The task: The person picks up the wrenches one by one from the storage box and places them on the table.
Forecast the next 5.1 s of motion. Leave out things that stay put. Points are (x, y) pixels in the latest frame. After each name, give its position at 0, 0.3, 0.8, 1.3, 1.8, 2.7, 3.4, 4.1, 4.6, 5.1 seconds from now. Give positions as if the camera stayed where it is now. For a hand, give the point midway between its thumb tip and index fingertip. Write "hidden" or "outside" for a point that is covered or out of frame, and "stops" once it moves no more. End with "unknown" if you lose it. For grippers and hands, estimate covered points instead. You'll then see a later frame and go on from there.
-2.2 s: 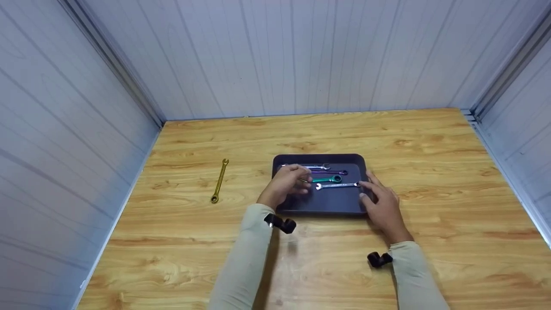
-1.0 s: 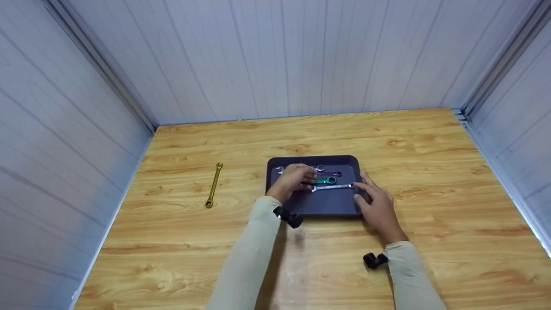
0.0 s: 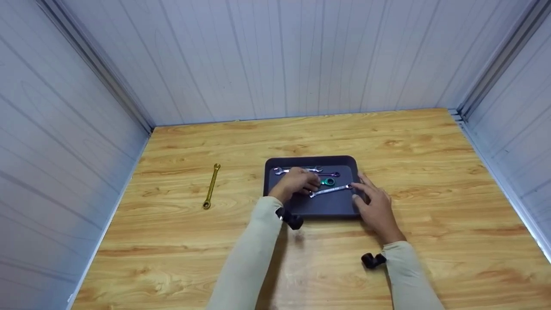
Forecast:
left hand: (317, 178) (318, 180) (322, 184) (325, 186) (327, 188) (331, 193) (331, 194) (331, 197) stops

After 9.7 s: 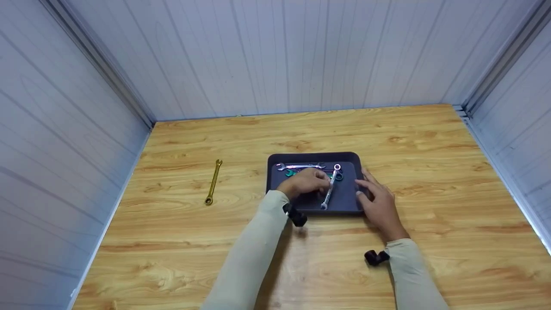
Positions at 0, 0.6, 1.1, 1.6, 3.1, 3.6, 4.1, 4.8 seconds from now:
small silver combination wrench: (331, 188) (331, 187) (331, 187) (330, 186) (326, 181) (322, 181) (313, 182) (306, 179)
left hand: (327, 186) (327, 187) (326, 188) (326, 185) (322, 179) (315, 180) (308, 179) (302, 175)

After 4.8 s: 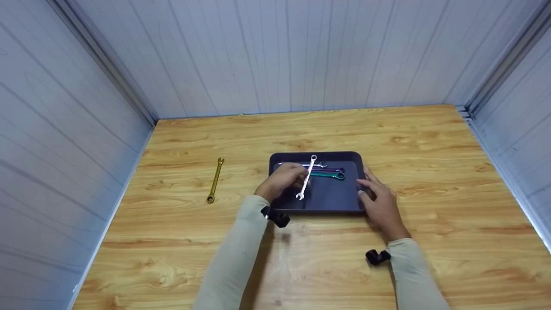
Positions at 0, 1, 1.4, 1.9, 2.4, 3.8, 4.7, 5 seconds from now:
small silver combination wrench: (307, 177) (296, 174) (288, 172) (278, 171) (270, 171) (246, 177) (236, 175) (233, 177)
left hand: (304, 174) (291, 170) (284, 170) (274, 168) (266, 167) (242, 174) (232, 173) (230, 172)

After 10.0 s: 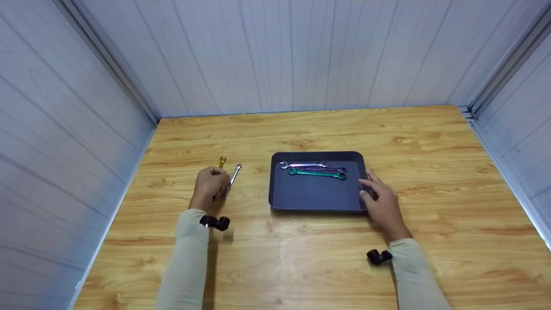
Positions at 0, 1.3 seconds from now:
left hand: (224, 174) (237, 170)

